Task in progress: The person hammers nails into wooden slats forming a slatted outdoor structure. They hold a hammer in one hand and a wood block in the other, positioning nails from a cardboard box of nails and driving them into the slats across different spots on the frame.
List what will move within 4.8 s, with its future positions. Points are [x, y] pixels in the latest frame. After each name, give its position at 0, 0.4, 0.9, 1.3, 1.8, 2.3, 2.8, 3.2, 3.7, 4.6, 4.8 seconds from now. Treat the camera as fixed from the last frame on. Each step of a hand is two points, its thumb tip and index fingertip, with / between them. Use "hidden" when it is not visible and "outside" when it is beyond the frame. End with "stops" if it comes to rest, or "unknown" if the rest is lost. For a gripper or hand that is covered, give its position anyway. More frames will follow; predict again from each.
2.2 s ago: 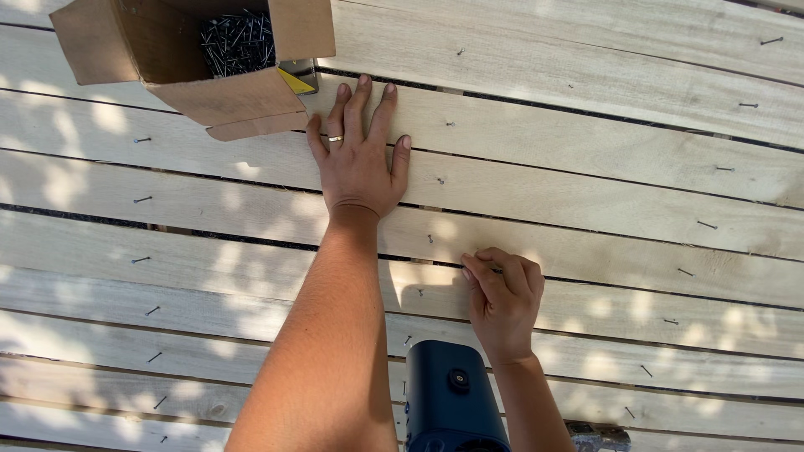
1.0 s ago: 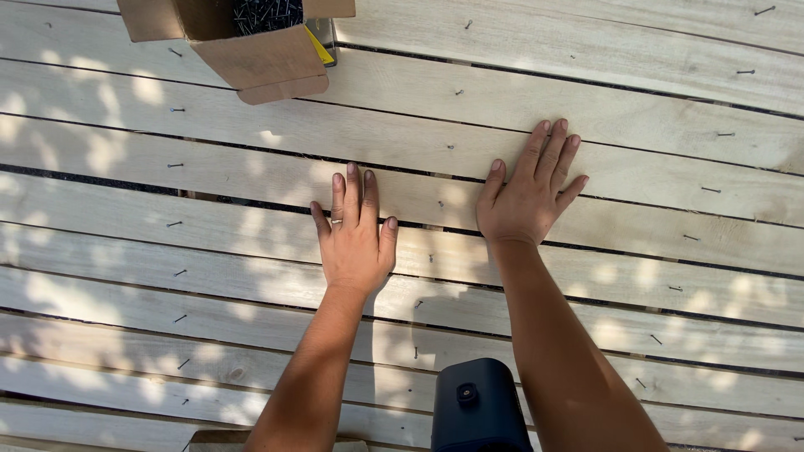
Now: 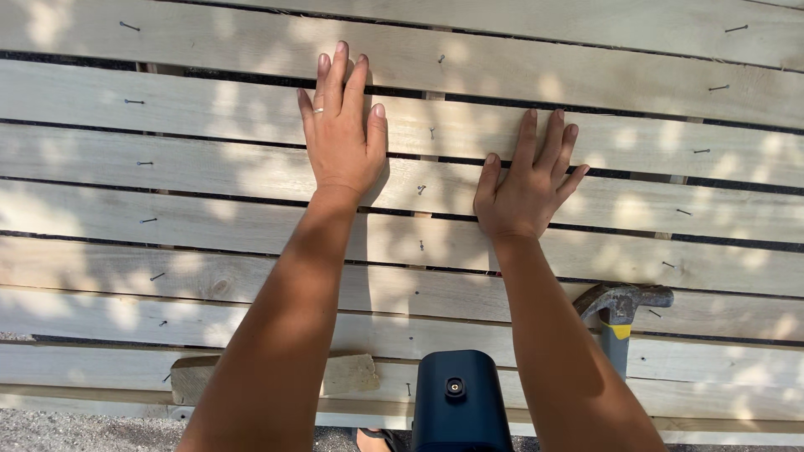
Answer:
claw hammer with yellow and grey handle: [616, 352] [616, 352] [616, 352] [616, 352] [616, 352] [616, 352] [611, 340] [506, 305] [543, 299] [513, 292] [499, 258]
left hand: [379, 109]/[364, 56] [379, 175]/[369, 133] [373, 170]/[366, 131] [378, 174]/[367, 130] [383, 186]/[347, 143] [384, 186]/[373, 139] [385, 184]/[373, 137] [388, 180]/[378, 131] [393, 175]/[384, 126] stops
right hand: [495, 160]/[532, 114] [492, 153]/[529, 115] [491, 147]/[525, 112] [486, 152]/[527, 111] [489, 147]/[530, 104] [498, 156]/[531, 117] [587, 340]/[623, 346] [502, 339]/[491, 342] [521, 327]/[510, 320] [485, 309]/[484, 302] [486, 276]/[487, 293]

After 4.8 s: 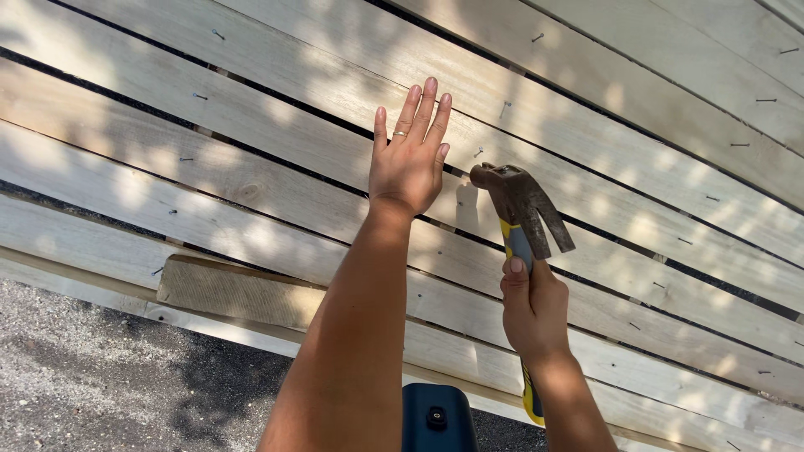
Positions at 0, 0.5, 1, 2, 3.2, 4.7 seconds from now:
claw hammer with yellow and grey handle: [519, 251] [511, 270] [508, 257] [646, 215] [707, 190] [694, 182]
left hand: [444, 146]/[448, 96] [439, 143]/[439, 94] [440, 147]/[439, 97] [435, 149]/[440, 103] [436, 162]/[434, 129] [447, 163]/[431, 129]
right hand: [511, 261]/[502, 279] [494, 272]/[492, 289] [505, 277]/[503, 295] [621, 216]/[646, 223] [471, 163]/[477, 173] [659, 183]/[694, 187]

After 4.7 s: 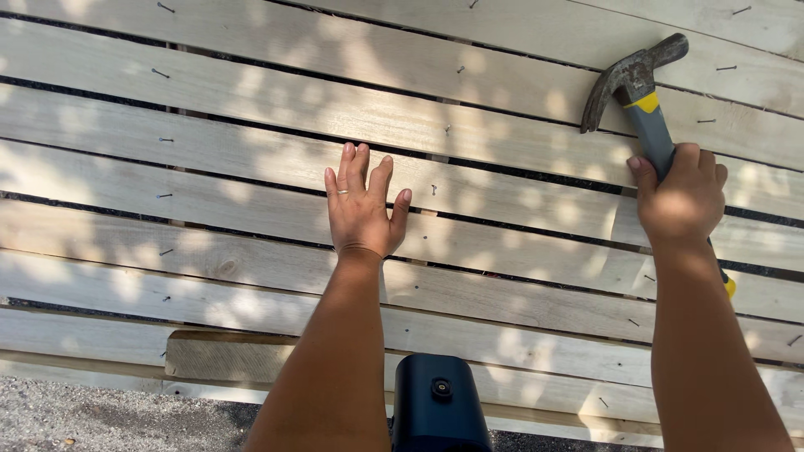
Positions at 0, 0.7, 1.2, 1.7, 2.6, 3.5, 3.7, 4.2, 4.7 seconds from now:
claw hammer with yellow and grey handle: [666, 157] [515, 270] [478, 244] [483, 226] [613, 127] [661, 31] stops
left hand: [407, 189]/[386, 159] [401, 178]/[398, 151] [403, 177]/[398, 150] [401, 181]/[396, 152] [391, 190]/[388, 164] [392, 173]/[380, 137] [407, 106]/[393, 57] [386, 92]/[383, 49] [389, 73]/[385, 30]
right hand: [635, 162]/[674, 158] [502, 291]/[499, 290] [480, 248]/[494, 247] [488, 248]/[502, 267] [591, 140]/[615, 146] [491, 139]/[500, 105] [489, 138]/[501, 105] [461, 166]/[503, 124] [479, 100]/[498, 73]

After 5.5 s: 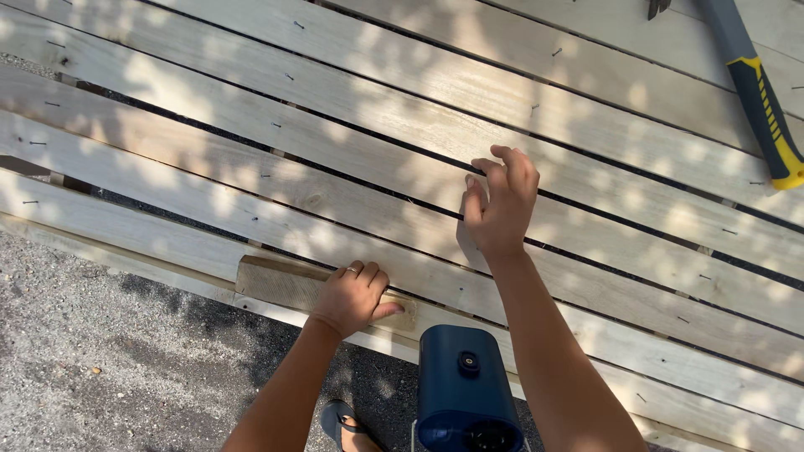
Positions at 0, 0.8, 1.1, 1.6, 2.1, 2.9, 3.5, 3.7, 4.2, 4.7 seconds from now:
tapered wooden block: [320, 291] [530, 182] [517, 132] [485, 150] [453, 134] [454, 144] [493, 77] [523, 26] [508, 28] [508, 28]
left hand: [403, 309]/[380, 277] [437, 130]/[459, 145] [454, 159]/[461, 111] [457, 151]/[467, 131] [455, 146]/[471, 128] [449, 151]/[461, 125] [439, 96]/[457, 62] [474, 37]/[497, 2] [487, 141]/[479, 99] [489, 138]/[480, 97]
right hand: [475, 184]/[478, 167] [559, 247]/[574, 204] [542, 169]/[563, 151] [533, 143]/[561, 116] [520, 162]/[581, 128] [533, 170]/[580, 133] [548, 167]/[584, 138] [548, 167]/[585, 137] [546, 173]/[586, 142] [548, 155]/[590, 137]

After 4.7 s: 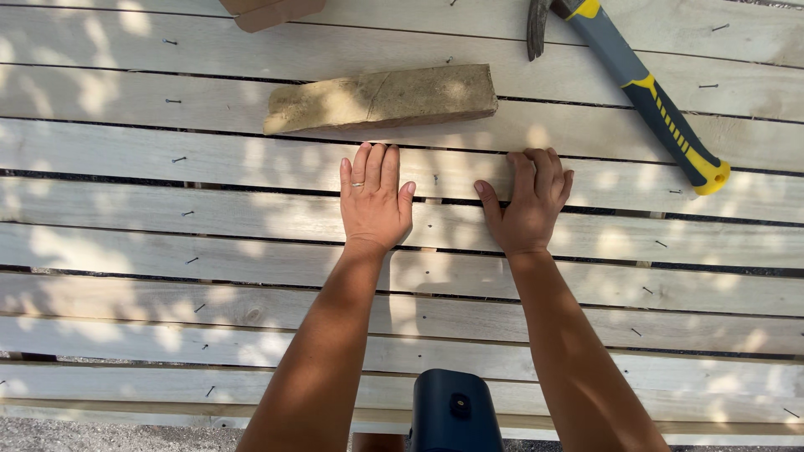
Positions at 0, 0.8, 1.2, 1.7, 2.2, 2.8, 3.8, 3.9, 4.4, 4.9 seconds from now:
claw hammer with yellow and grey handle: [631, 73] [631, 73] [631, 73] [632, 77] [604, 99] [607, 140] [703, 238] [689, 249] [625, 239] [608, 168]
tapered wooden block: [382, 99] [382, 99] [382, 99] [382, 99] [382, 99] [466, 64] [572, 82] [584, 124] [537, 106] [522, 109]
left hand: [412, 180]/[392, 141] [410, 178]/[390, 140] [407, 184]/[385, 146] [406, 180]/[383, 145] [414, 178]/[391, 141] [446, 93]/[438, 56] [539, 128]/[534, 87] [536, 144]/[527, 110] [508, 135]/[510, 99] [494, 144]/[496, 107]
right hand: [476, 183]/[511, 156] [478, 181]/[510, 154] [500, 194]/[519, 163] [601, 119]/[649, 88] [588, 125]/[618, 125] [596, 160]/[608, 169] [666, 257]/[619, 253] [649, 270]/[610, 265] [590, 254]/[578, 267] [531, 166]/[551, 142]

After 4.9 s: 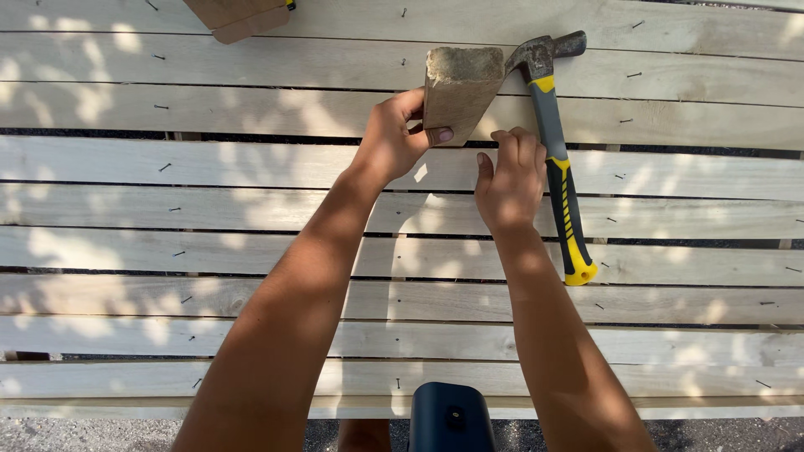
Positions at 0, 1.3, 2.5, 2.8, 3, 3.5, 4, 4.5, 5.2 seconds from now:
tapered wooden block: [457, 95] [477, 115] [477, 115] [477, 115] [477, 115] [477, 115] [551, 137] [634, 90] [643, 95]
left hand: [449, 136]/[449, 103] [352, 148]/[336, 104] [368, 122]/[351, 77] [370, 122]/[352, 80] [370, 121]/[353, 77] [370, 120]/[354, 71] [365, 111]/[354, 71] [362, 115]/[353, 75] [362, 120]/[345, 75]
right hand: [487, 157]/[502, 133] [487, 107]/[495, 80] [482, 136]/[489, 116] [487, 127]/[489, 100] [487, 124]/[493, 89] [490, 146]/[522, 88] [611, 166]/[624, 135] [590, 80]/[650, 52] [570, 140]/[580, 146]

